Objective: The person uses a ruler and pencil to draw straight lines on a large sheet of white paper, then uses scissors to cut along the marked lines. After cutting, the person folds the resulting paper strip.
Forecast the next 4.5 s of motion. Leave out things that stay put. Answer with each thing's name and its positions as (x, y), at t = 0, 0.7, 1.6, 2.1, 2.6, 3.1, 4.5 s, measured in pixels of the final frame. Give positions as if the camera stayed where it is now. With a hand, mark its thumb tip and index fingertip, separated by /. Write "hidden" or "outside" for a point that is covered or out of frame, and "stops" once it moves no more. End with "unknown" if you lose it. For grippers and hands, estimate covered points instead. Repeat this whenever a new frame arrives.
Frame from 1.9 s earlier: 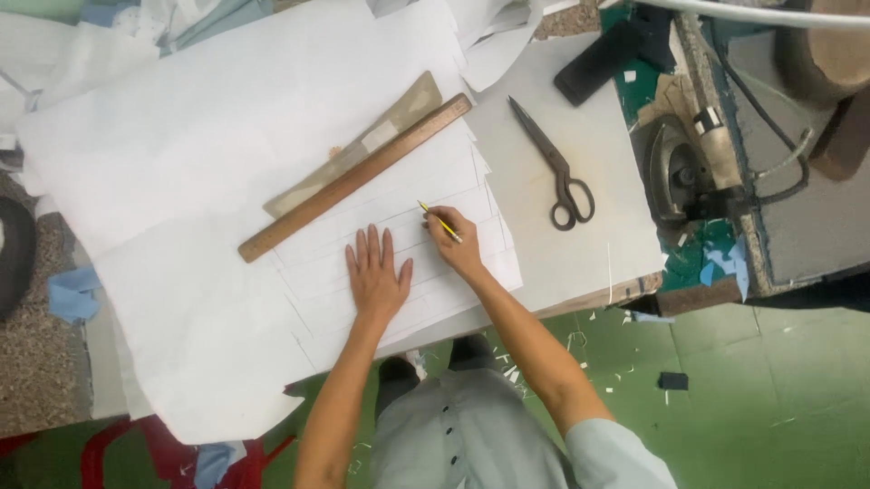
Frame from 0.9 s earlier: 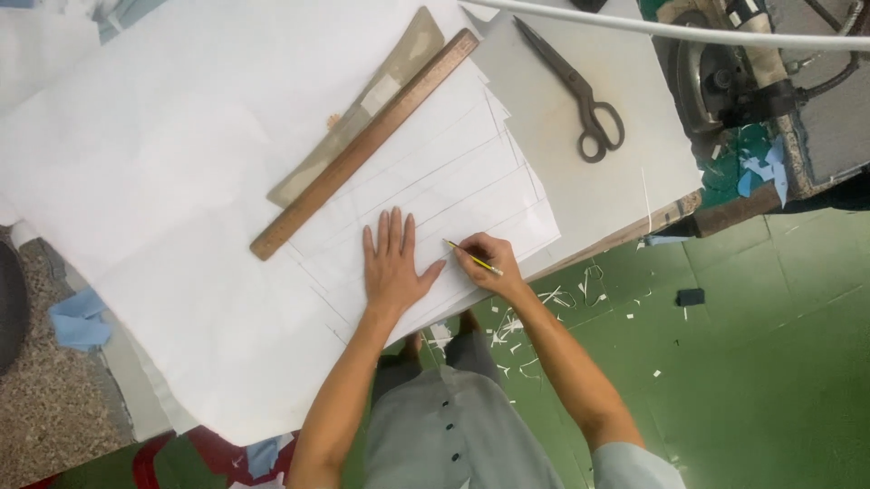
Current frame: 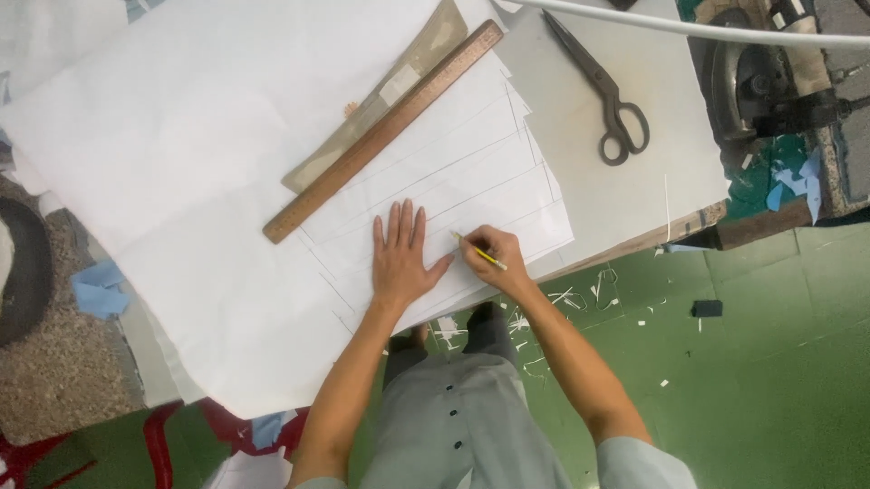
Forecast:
yellow and black pencil: (480, 251) (444, 235) (429, 194) (435, 188) (483, 155) (510, 181) (482, 48)
large dark tailor's scissors: (608, 92) (608, 92) (608, 92) (608, 92) (608, 92) (608, 92) (614, 124)
large white paper sheet: (279, 177) (279, 177) (279, 177) (279, 177) (279, 177) (279, 177) (306, 146)
left hand: (453, 257)/(423, 209) (448, 257)/(406, 216) (452, 254)/(407, 216) (452, 254)/(406, 217) (434, 249)/(403, 217) (399, 233)/(378, 206) (431, 205)/(397, 175)
right hand: (462, 245)/(465, 244) (434, 232)/(435, 227) (423, 191)/(420, 187) (430, 185)/(428, 180) (478, 149)/(471, 146) (507, 175)/(493, 165) (612, 176)/(632, 148)

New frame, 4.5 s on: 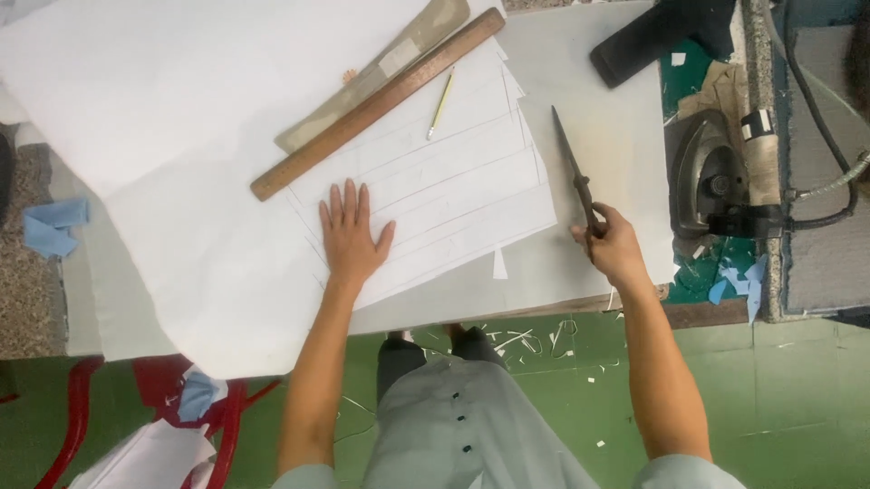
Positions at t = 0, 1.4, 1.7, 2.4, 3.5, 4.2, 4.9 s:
large dark tailor's scissors: (580, 183) (555, 168) (538, 174) (539, 240) (482, 330) (461, 317) (460, 316)
large white paper sheet: (272, 143) (335, 200) (335, 200) (340, 192) (347, 227) stops
left hand: (391, 222)/(364, 187) (547, 293)/(526, 262) (396, 286)/(359, 273) (379, 278)/(341, 261) (382, 276)/(350, 255) stops
right hand: (567, 232)/(593, 209) (561, 218)/(552, 197) (540, 207)/(558, 168) (549, 293)/(550, 266) (513, 365)/(513, 362) (487, 348)/(487, 351) (487, 344)/(485, 348)

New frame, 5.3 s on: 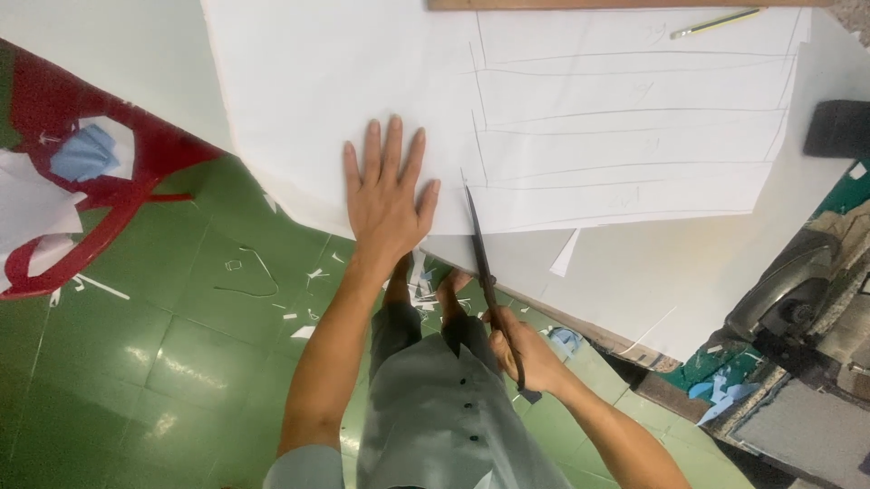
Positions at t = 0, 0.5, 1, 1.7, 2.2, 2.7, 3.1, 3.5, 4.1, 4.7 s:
large dark tailor's scissors: (487, 281) (487, 282) (530, 308) (638, 204) (654, 186) (658, 210) (679, 250) (644, 245) (631, 241) (630, 241)
large white paper sheet: (449, 95) (449, 95) (457, 39) outside (669, 105) stops
left hand: (437, 180)/(422, 129) (437, 180)/(423, 130) (427, 140)/(375, 85) (473, 139)/(438, 80) (584, 244)/(565, 199) (622, 312)/(610, 262) (535, 237)/(495, 217) stops
right hand: (495, 327)/(479, 326) (492, 326)/(481, 330) (523, 363)/(528, 336) (640, 261)/(650, 247) (683, 241)/(686, 210) (693, 260)/(696, 245) (738, 286)/(716, 277) (698, 281)/(690, 277) (675, 276)/(680, 272) (677, 275)/(669, 270)

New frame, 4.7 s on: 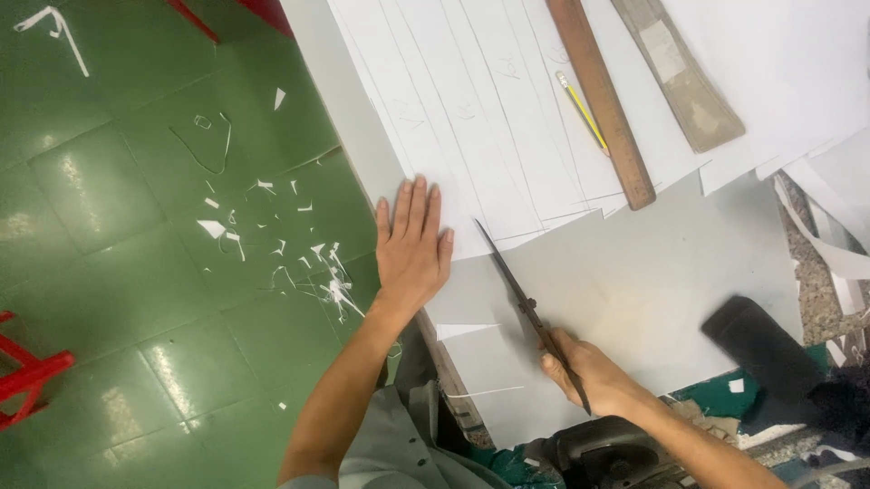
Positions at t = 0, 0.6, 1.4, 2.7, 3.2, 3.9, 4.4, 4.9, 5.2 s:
large dark tailor's scissors: (527, 306) (528, 307) (506, 272) (494, 256) (602, 211) (620, 190) (542, 313) (483, 263) (484, 267)
large white paper sheet: (591, 95) (591, 95) (591, 95) (591, 95) outside (541, 18) (577, 35) stops
left hand: (450, 230)/(436, 187) (449, 230)/(436, 187) (450, 231)/(439, 189) (441, 228)/(425, 187) (368, 33)/outside (414, 86)/(382, 18) (439, 240)/(436, 209) (420, 177)/(399, 123) (415, 138)/(396, 86)
right hand: (542, 356)/(541, 356) (537, 358)/(547, 366) (517, 315)/(526, 331) (489, 292)/(504, 299) (598, 262)/(628, 242) (595, 246)/(635, 239) (572, 368)/(556, 362) (491, 314)/(484, 321) (488, 317)/(486, 326)

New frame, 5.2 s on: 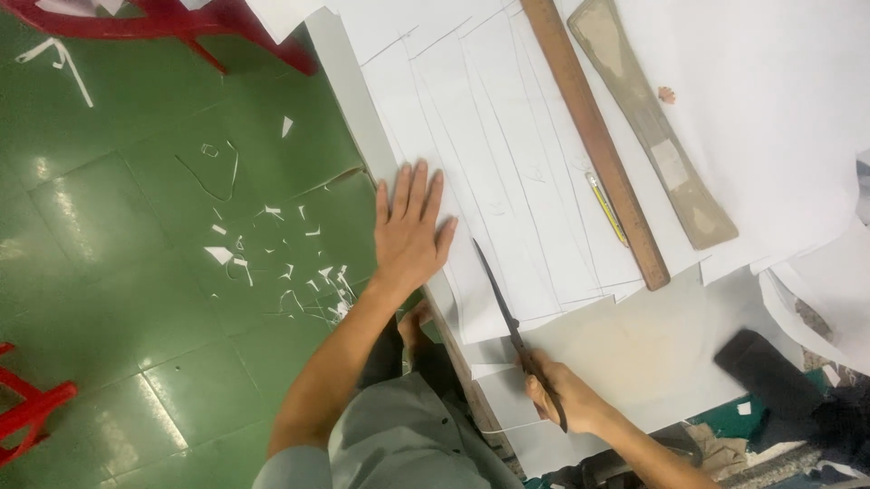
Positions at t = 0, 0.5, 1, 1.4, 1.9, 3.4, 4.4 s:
large dark tailor's scissors: (514, 326) (509, 314) (511, 317) (497, 279) (493, 273) (476, 237) (462, 203)
left hand: (455, 217)/(439, 172) (456, 217)/(438, 171) (455, 218)/(439, 172) (454, 218)/(435, 172) (455, 220)/(435, 173) (423, 142)/(406, 97) (404, 107)/(395, 60)
right hand: (523, 378)/(515, 377) (512, 365)/(509, 361) (512, 365)/(507, 356) (499, 330)/(502, 337) (495, 319)/(501, 335) (476, 283)/(478, 295) (461, 247)/(464, 250)

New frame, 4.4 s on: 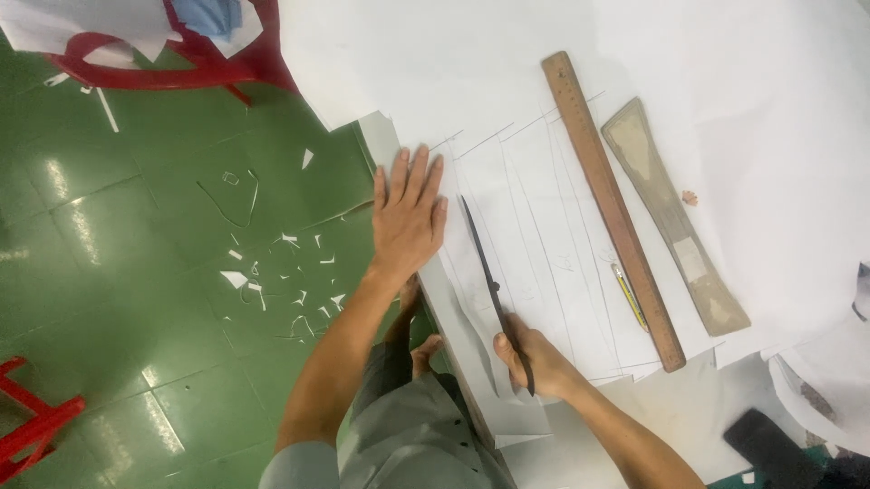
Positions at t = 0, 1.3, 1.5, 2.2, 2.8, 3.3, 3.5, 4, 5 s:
large dark tailor's scissors: (493, 287) (491, 288) (493, 291) (480, 251) (478, 250) (476, 240) (474, 234) (521, 284) (589, 401)
large white paper sheet: (598, 163) (598, 163) (598, 163) (598, 163) (598, 163) (598, 163) (598, 163) (598, 163) (657, 103)
left hand: (445, 198)/(439, 156) (445, 196)/(443, 156) (445, 198)/(440, 157) (444, 196)/(441, 155) (446, 197)/(442, 157) (446, 197)/(442, 157) (447, 197)/(443, 157) (454, 201)/(444, 157) (579, 206)/(603, 163)
right hand: (496, 338)/(492, 325) (484, 325)/(490, 346) (492, 338)/(500, 357) (466, 288)/(483, 293) (466, 285)/(480, 295) (464, 276)/(482, 283) (459, 269)/(480, 274) (506, 335)/(532, 325) (559, 414)/(593, 427)

